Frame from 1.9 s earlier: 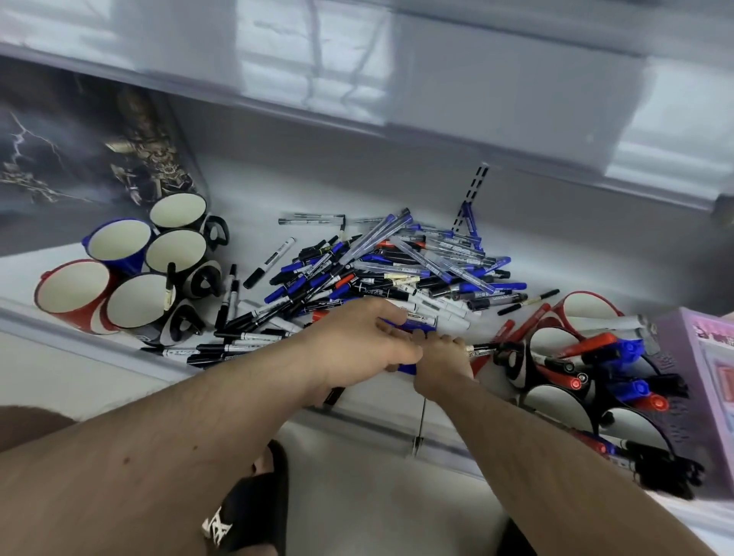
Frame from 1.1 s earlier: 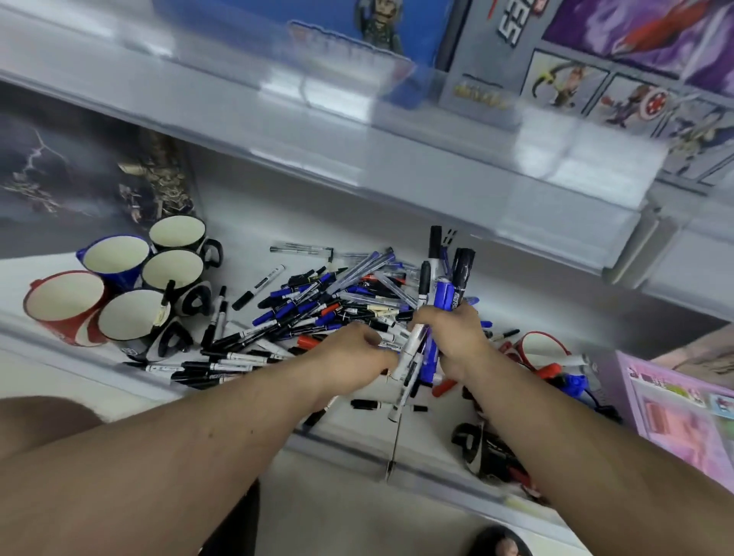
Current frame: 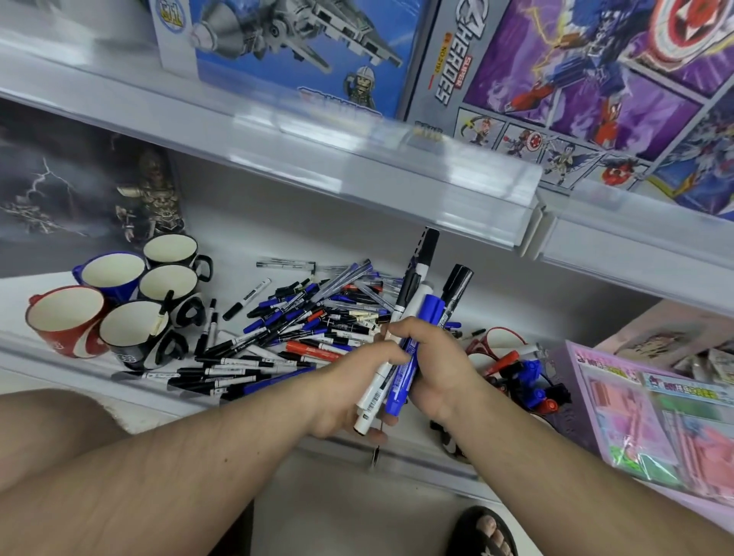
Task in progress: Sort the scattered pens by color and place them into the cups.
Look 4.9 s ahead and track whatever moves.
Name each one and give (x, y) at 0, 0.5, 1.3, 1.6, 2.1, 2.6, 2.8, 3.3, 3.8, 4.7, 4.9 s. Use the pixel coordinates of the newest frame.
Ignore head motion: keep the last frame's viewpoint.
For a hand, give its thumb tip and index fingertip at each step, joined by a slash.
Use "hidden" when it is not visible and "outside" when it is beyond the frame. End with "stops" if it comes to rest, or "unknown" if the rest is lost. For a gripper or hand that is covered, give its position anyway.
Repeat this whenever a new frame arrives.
thick blue marker: (414, 355) (409, 366) (418, 399) (433, 411) (450, 416) (447, 405) (444, 396) (449, 395) (448, 378) (443, 372) (453, 372)
all-white marker: (393, 347) (407, 330) (424, 369) (445, 382) (458, 389) (452, 375) (435, 380) (438, 381) (434, 367) (433, 364) (443, 361)
thick black marker: (450, 300) (454, 314) (476, 375) (486, 401) (487, 415) (473, 413) (482, 404) (496, 399) (605, 369) (534, 384) hidden
white marker with black cap: (419, 273) (420, 276) (454, 317) (473, 337) (500, 364) (500, 342) (485, 331) (489, 331) (476, 321) (472, 320) (481, 316)
white marker with black cap and barcode: (375, 399) (362, 419) (365, 442) (368, 451) (377, 457) (393, 455) (413, 458) (441, 438) (429, 433) (441, 412) (455, 408)
left hand: (415, 359)/(413, 384) (399, 406)/(411, 387) (433, 428)/(438, 391) (435, 442)/(449, 406) (456, 454)/(464, 422) (464, 440)/(467, 408) (484, 415)/(478, 409) (486, 420)/(483, 419) (481, 397)/(477, 397) (466, 393)/(476, 389) (477, 392)/(494, 392)
right hand: (381, 330)/(385, 329) (382, 339)/(381, 340) (431, 348)/(411, 351) (514, 325)/(489, 346) (508, 338)/(502, 357) (489, 329)/(488, 335) (492, 337)/(512, 329) (539, 359)/(543, 344) (648, 354)/(647, 337) (537, 374)/(546, 367) (517, 332)/(508, 338)

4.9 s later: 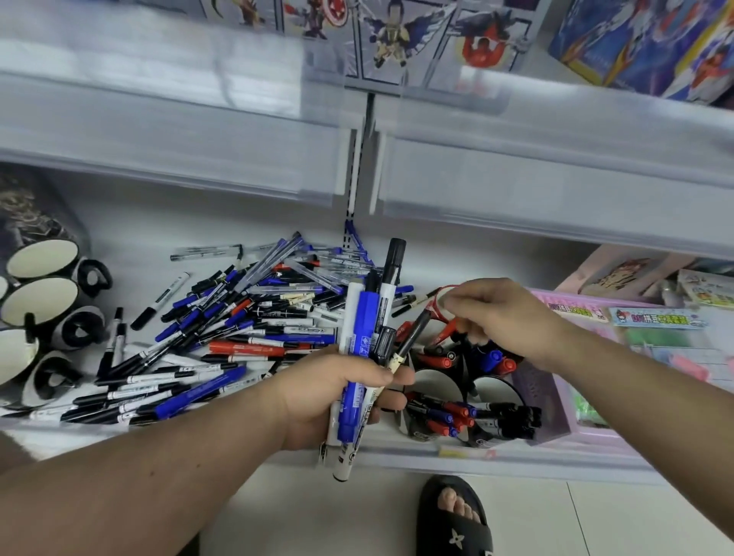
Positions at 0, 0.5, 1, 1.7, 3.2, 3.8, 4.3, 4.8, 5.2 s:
thick blue marker: (359, 365) (291, 352) (35, 427) outside (124, 383) (138, 391) (181, 354) (313, 370) (330, 370)
all-white marker: (345, 353) (272, 348) outside outside (112, 359) (126, 363) (165, 332) (300, 351) (317, 349)
thin cream and black pen: (404, 350) (380, 306) (202, 296) (29, 352) (22, 354) stops
white marker with black cap: (388, 289) (303, 278) (37, 333) outside (249, 289) (268, 357) (401, 343) (599, 450) (632, 428)
white marker with black cap and barcode: (362, 410) (307, 406) (64, 484) outside (122, 436) (142, 435) (188, 388) (317, 404) (334, 401)
thin white pen with black cap: hidden hidden hidden hidden hidden (185, 302) (298, 280) (479, 372) (523, 352)
left hand: (388, 386)/(412, 380) (325, 362)/(339, 358) (102, 421)/(103, 429) outside (151, 431)/(169, 390) (153, 428)/(216, 364) (206, 366)/(228, 334) (333, 385)/(353, 358) (350, 387)/(368, 356)
right hand: (444, 297)/(437, 305) (411, 276)/(408, 265) (243, 269)/(226, 257) (14, 331)/(11, 327) (284, 232)/(238, 242) (180, 270)/(180, 267) (349, 258)/(326, 246) (518, 357)/(505, 350) (559, 338)/(541, 332)

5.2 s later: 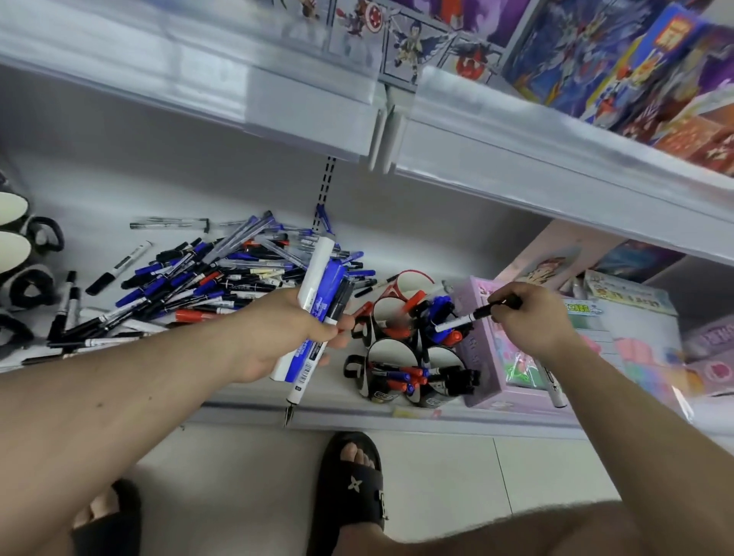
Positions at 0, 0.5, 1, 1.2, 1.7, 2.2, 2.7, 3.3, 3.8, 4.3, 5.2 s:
thick blue marker: (315, 321) (341, 324) (328, 325) (325, 321) (313, 309) (305, 311) (291, 312) (274, 310) (284, 308) (297, 310) (290, 314)
all-white marker: (305, 303) (332, 306) (317, 308) (314, 305) (301, 295) (300, 295) (284, 297) (264, 298) (274, 296) (287, 297) (281, 303)
white marker with black cap: (546, 373) (498, 370) (450, 368) (406, 349) (349, 328) (447, 261) (408, 296) hidden hidden hidden hidden
white marker with black cap and barcode: (318, 347) (337, 354) (333, 353) (336, 347) (325, 346) (447, 275) (410, 303) hidden hidden hidden hidden
thin white pen with black cap: (470, 318) (452, 357) hidden hidden hidden hidden hidden hidden hidden hidden hidden
red marker: hidden hidden hidden hidden hidden hidden hidden hidden hidden (387, 321) (402, 307)
left hand: (333, 335)/(348, 311) (352, 343)/(366, 322) (346, 340)/(362, 315) (346, 334)/(365, 314) (341, 329)/(351, 311) (333, 315)/(336, 301) (315, 314)/(324, 299) (298, 313)/(311, 297) (307, 312)/(321, 294) (322, 312)/(334, 295) (311, 317)/(326, 302)
right hand: (498, 307)/(485, 302) (463, 354)/(458, 345) (430, 297)/(420, 289) (400, 258)/(382, 258) (349, 291)/(351, 246) (480, 241)/(476, 239) (424, 287)/(424, 278) (375, 304)/(402, 284) (365, 313)/(395, 283) (466, 287)/(450, 296) (437, 303)/(421, 300)

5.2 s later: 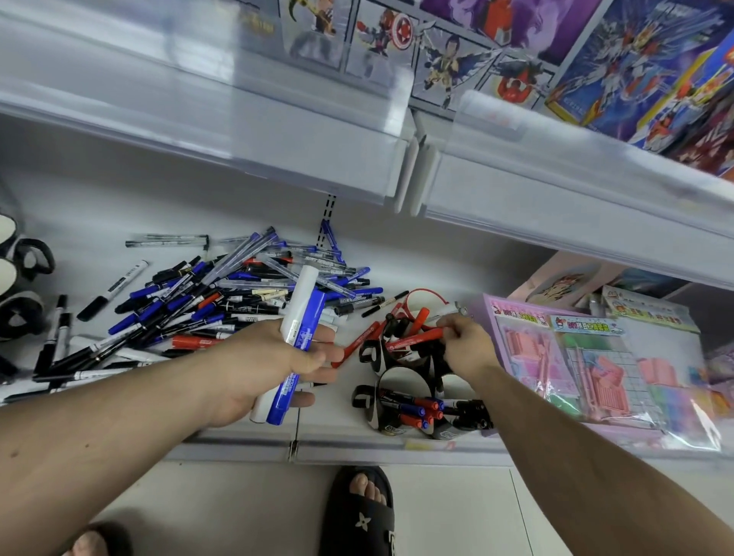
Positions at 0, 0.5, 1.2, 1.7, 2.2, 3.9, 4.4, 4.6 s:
thick blue marker: (296, 355) (305, 360) (321, 357) (491, 312) (457, 334) (444, 331) stops
all-white marker: (286, 342) (296, 346) (308, 341) (317, 363) (326, 355) (446, 308) (441, 307) (439, 306)
red marker: (416, 338) (406, 346) (407, 353) (407, 358) (407, 358) (407, 358) (407, 358) hidden
left hand: (319, 357)/(335, 339) (332, 361)/(344, 344) (353, 357)/(373, 347) (360, 348)/(356, 378) (336, 358)/(363, 353) (313, 315)/(326, 341) (285, 289)/(248, 308) (281, 326)/(273, 331)
right hand: (451, 329)/(434, 325) (414, 347)/(414, 338) (310, 316)/(322, 317) (521, 303)/(521, 291) (467, 333)/(467, 316) (469, 286)/(475, 280) (433, 274)/(434, 269) (347, 275)/(355, 277)

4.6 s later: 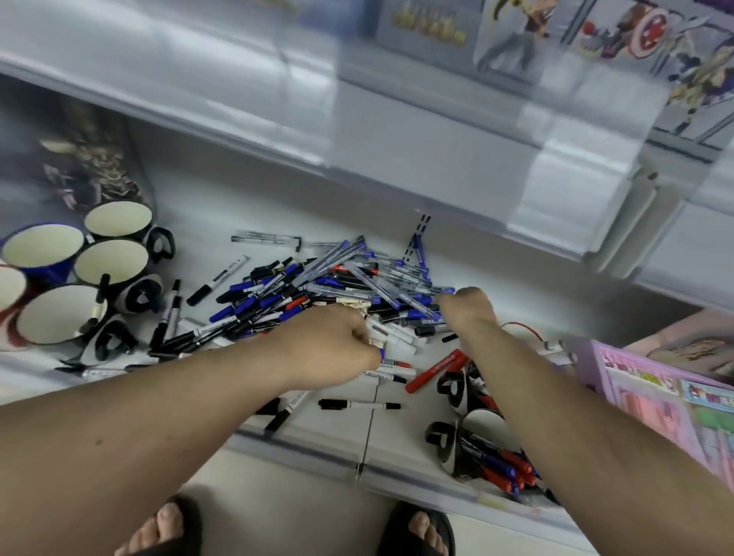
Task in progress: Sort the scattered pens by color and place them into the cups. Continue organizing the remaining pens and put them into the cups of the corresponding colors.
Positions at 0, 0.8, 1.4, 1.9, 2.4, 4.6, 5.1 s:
thick red marker: (434, 371) (418, 383) (331, 320) (279, 330) (268, 331) hidden (416, 440)
thick red marker: hidden hidden (289, 394) (278, 312) (267, 322) hidden (392, 403)
left hand: (378, 353)/(369, 357) (352, 351)/(354, 354) (330, 351)/(335, 354) (314, 293)/(311, 315) (300, 299)/(297, 318) unknown
right hand: (440, 299)/(448, 302) (417, 344)/(418, 347) (345, 315)/(340, 319) (339, 301)/(339, 295) (415, 293)/(435, 319) unknown

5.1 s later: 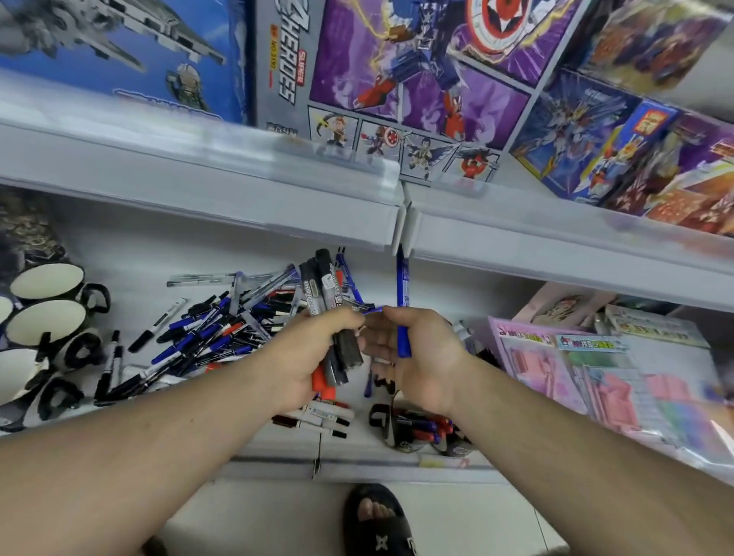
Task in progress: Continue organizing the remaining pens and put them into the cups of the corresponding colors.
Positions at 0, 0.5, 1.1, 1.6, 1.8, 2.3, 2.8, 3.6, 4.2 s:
thick red marker: (326, 384) (328, 390) (232, 431) (56, 427) outside (6, 403) (199, 392) (176, 328) outside
thick red marker: (317, 376) (319, 384) (220, 426) hidden hidden hidden hidden hidden hidden
slim blue pen: (403, 307) (422, 308) (319, 292) (82, 286) (67, 290) (48, 312) (23, 342) (23, 342) hidden
black marker with grey label: (338, 307) (350, 323) (262, 348) (13, 337) outside (10, 315) (189, 307) (244, 325) outside
bunch of black markers: (321, 321) (334, 334) (240, 358) outside outside outside (166, 340) (149, 343) outside
left hand: (364, 320)/(363, 324) (373, 343)/(370, 337) (283, 377)/(280, 363) (41, 366)/(49, 354) (13, 368)/(14, 347) (26, 353)/(41, 323) (208, 337)/(234, 328) (188, 361)/(205, 333) outside
right hand: (381, 314)/(361, 323) (454, 320)/(453, 328) (370, 279)/(360, 283) (123, 270)/(123, 260) (92, 286)/(87, 277) (103, 310)/(107, 291) (192, 332)/(203, 324) (264, 357)/(252, 340) (15, 303)/(33, 284)

